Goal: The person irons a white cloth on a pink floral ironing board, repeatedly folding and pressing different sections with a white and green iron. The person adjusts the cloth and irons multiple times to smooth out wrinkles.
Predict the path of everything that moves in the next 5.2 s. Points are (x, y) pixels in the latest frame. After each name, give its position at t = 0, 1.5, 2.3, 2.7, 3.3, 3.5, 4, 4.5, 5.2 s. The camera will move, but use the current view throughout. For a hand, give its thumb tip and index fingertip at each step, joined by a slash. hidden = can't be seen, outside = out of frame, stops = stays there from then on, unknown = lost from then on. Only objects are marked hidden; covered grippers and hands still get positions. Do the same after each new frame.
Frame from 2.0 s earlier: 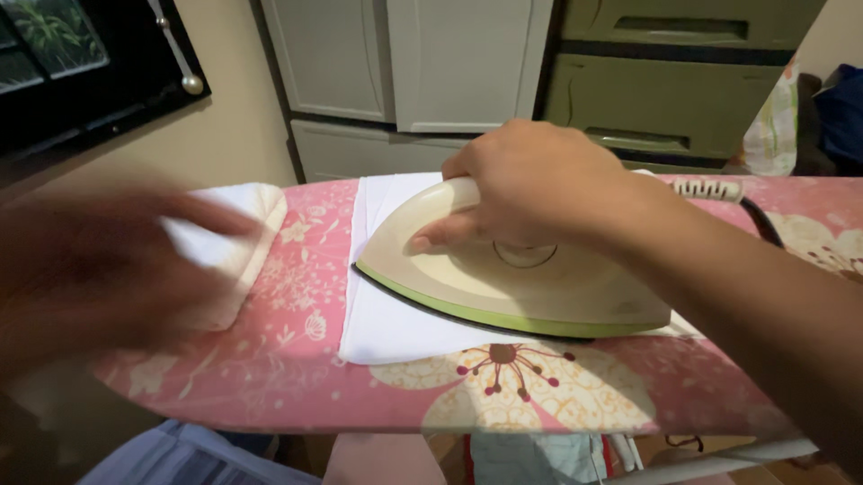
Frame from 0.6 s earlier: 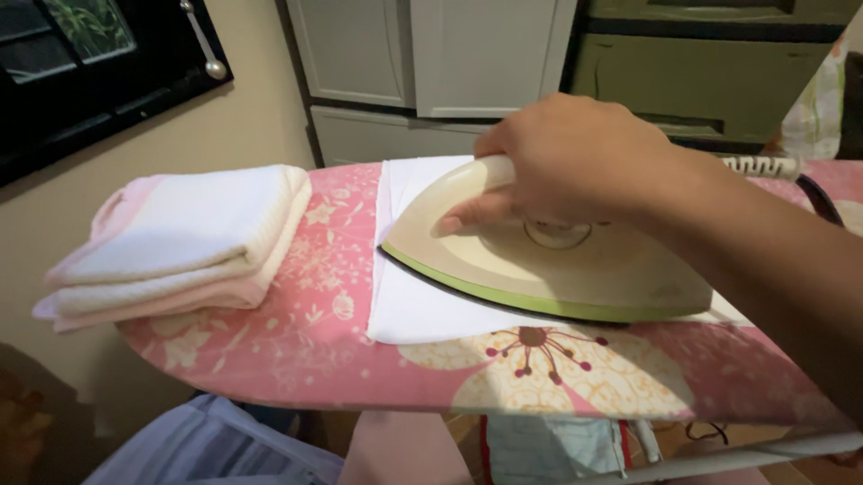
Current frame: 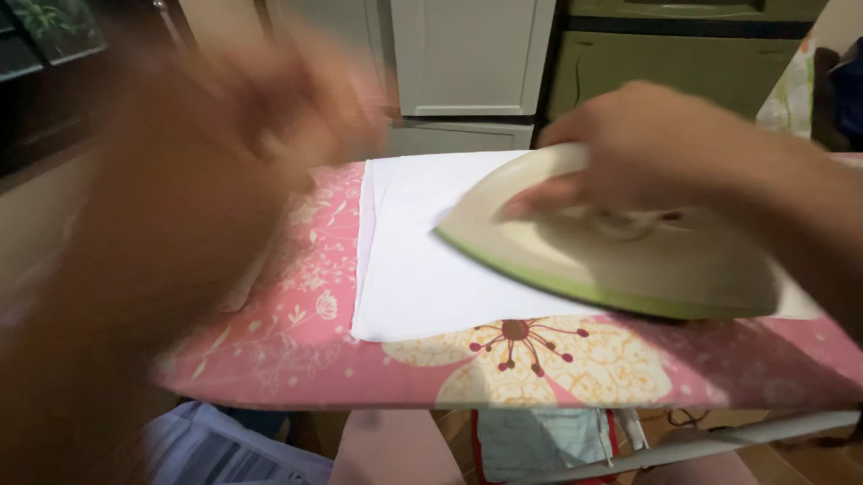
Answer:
white and green iron: (618, 237) (527, 208) (647, 216) (711, 218) (732, 240) (666, 258) (713, 213) (644, 183) (640, 165)
left hand: (393, 200)/(387, 187) (385, 293)/(370, 292) (445, 272)/(411, 217) (435, 275)/(405, 221) (426, 274)/(404, 223) (410, 266)/(401, 225) (404, 264)/(382, 230) stops
right hand: (518, 218)/(559, 177) (445, 198)/(481, 144) (572, 196)/(606, 145) (656, 204)/(664, 168) (666, 238)/(679, 199) (592, 268)/(598, 216) (618, 178)/(658, 134) (574, 162)/(607, 127) (571, 162)/(594, 132)

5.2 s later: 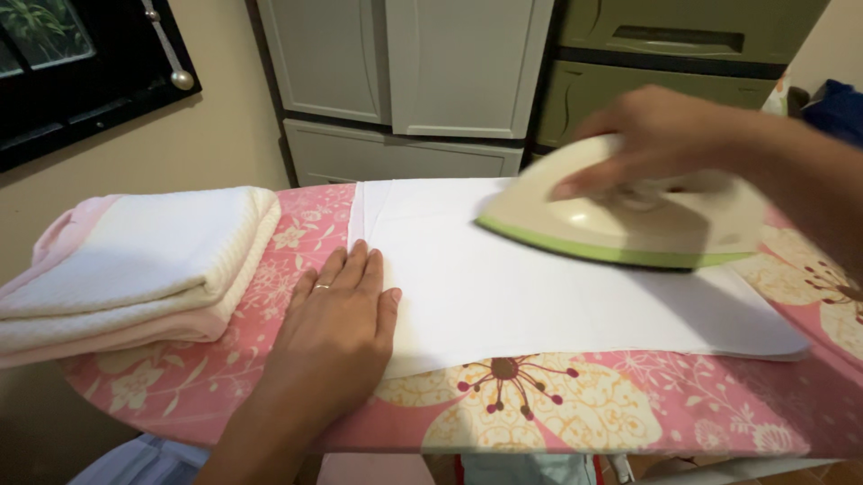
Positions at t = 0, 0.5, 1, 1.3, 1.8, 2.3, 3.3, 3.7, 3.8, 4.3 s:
white and green iron: (630, 205) (534, 178) (476, 186) (465, 177) (466, 184) (666, 184) (609, 184) (674, 207) (622, 213) (593, 237)
left hand: (389, 298)/(369, 260) (390, 298)/(367, 259) (390, 295)/(367, 255) (392, 294)/(367, 254) (389, 295)/(364, 256) (388, 298)/(364, 260) (353, 317)/(337, 278) (344, 326)/(330, 295) (345, 333)/(330, 301) (338, 349)/(334, 321)
right hand: (563, 199)/(585, 168) (459, 164)/(494, 121) (404, 177)/(438, 134) (394, 176)/(424, 142) (393, 182)/(426, 139) (590, 166)/(622, 131) (545, 167)/(574, 139) (603, 190)/(625, 156) (555, 203)/(578, 162) (509, 231)/(538, 182)

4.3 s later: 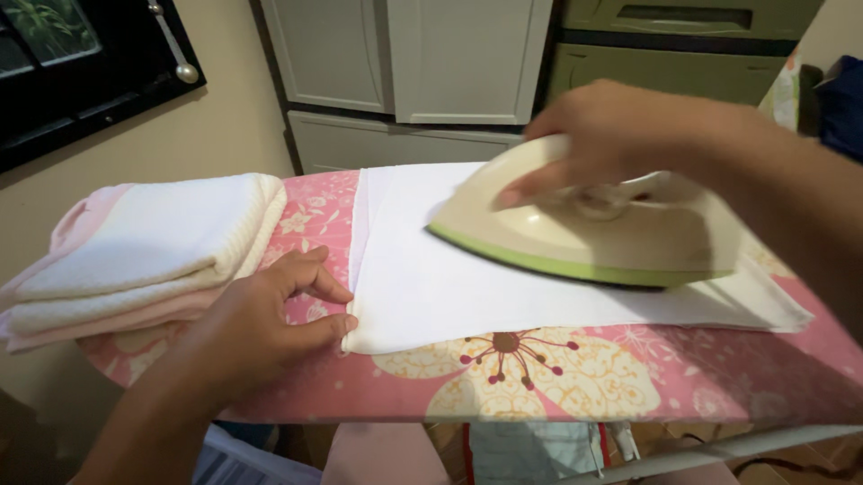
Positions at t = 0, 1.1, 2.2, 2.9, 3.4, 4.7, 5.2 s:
white and green iron: (593, 216) (712, 241) (533, 271) (661, 283) (521, 305) (682, 232) (558, 202)
left hand: (346, 326)/(341, 301) (346, 321)/(336, 297) (299, 305)/(298, 206) (313, 303)/(299, 211) (304, 292)/(308, 215) (357, 339)/(298, 205) (356, 335)/(320, 298)
right hand: (509, 210)/(539, 163) (621, 219)/(658, 178) (432, 291)/(462, 223) (553, 287)/(581, 234) (432, 324)/(450, 217) (612, 217)/(640, 187) (489, 206)/(516, 167)

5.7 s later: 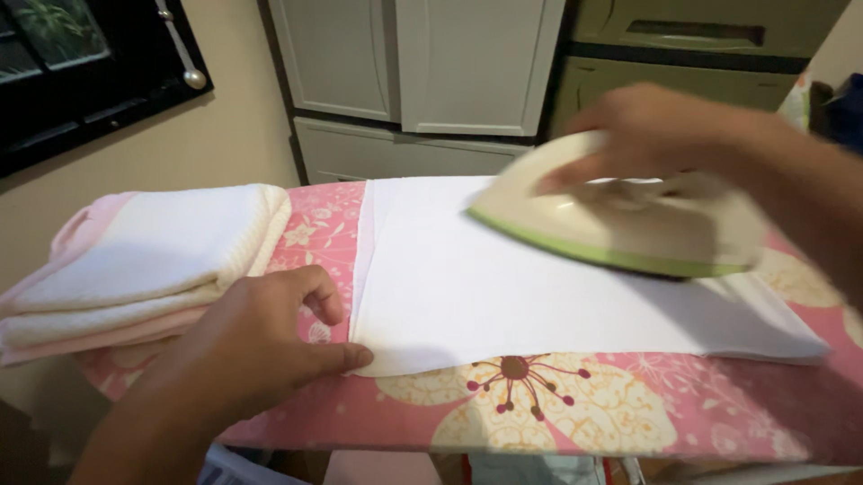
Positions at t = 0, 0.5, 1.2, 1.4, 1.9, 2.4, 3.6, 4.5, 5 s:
white and green iron: (620, 210) (572, 195) (702, 184) (690, 181) (472, 183) (704, 203) outside outside outside
left hand: (364, 358)/(323, 329) (360, 363)/(321, 352) (360, 361)/(317, 354) (359, 361)/(319, 353) (357, 362)/(317, 354) (361, 361)/(316, 354) (358, 360)/(327, 347) (389, 383)/(416, 307) (399, 342)/(416, 288)
right hand: (552, 196)/(578, 159) (512, 186)/(535, 150) (627, 161)/(656, 137) (618, 158)/(632, 125) (410, 178)/(444, 143) (626, 173)/(654, 136) outside (714, 382)/(693, 327) (677, 347)/(651, 286)

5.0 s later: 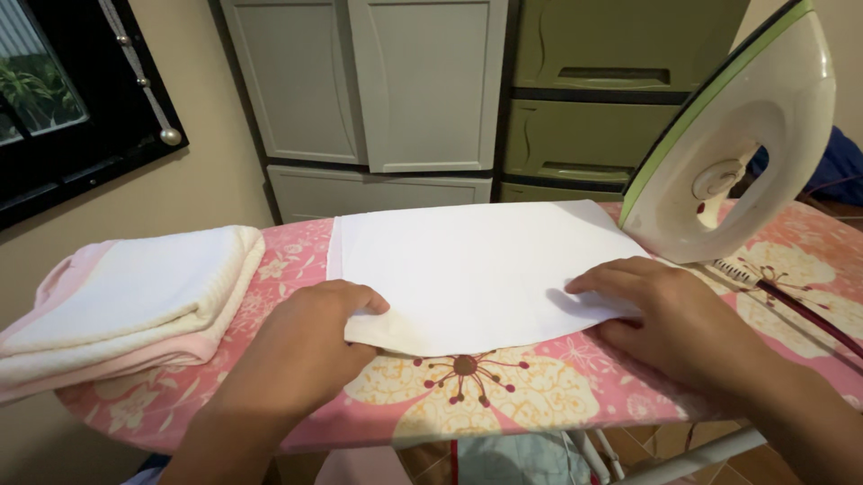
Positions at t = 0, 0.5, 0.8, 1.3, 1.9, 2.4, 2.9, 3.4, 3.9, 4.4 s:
white and green iron: (728, 148) (728, 148) (728, 148) (728, 148) (728, 148) (706, 126) (609, 229) (626, 226) (621, 219) (571, 222)
white cloth: (492, 276) (490, 272) (492, 276) (511, 303) (524, 333) (518, 320) stops
left hand: (364, 352)/(376, 303) (374, 351)/(369, 332) (364, 362)/(362, 348) (356, 439)/(344, 421) (377, 468)/(410, 401) (375, 267)/(363, 231) (363, 297)/(356, 258) (365, 296)/(356, 259) (362, 299)/(348, 251) (361, 298)/(328, 218)
right hand: (599, 331)/(574, 283) (640, 328)/(640, 298) (656, 335)/(660, 315) (720, 407)/(708, 378) (779, 404)/(747, 363) (728, 133)/(725, 135) (569, 200)/(587, 182) (572, 215)/(608, 179) (567, 204)/(594, 173) (520, 222)/(535, 188)

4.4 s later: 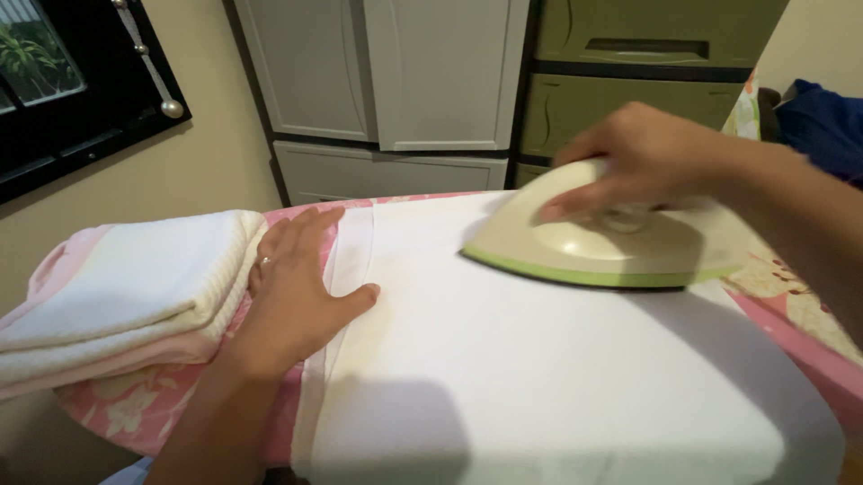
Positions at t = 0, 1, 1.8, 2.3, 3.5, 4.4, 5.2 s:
white and green iron: (610, 229) (453, 232) (601, 197) (549, 192) (468, 190) (446, 194) (693, 201)
left hand: (373, 297)/(339, 210) (322, 248)/(309, 198) (338, 256)/(353, 228) (340, 259)/(354, 235) (336, 256)/(348, 229) stops
right hand: (546, 222)/(563, 183) (392, 237)/(416, 198) (542, 183)/(563, 154) (490, 181)/(516, 156) (406, 187)/(439, 157) (389, 185)/(424, 163) (635, 177)/(664, 148)

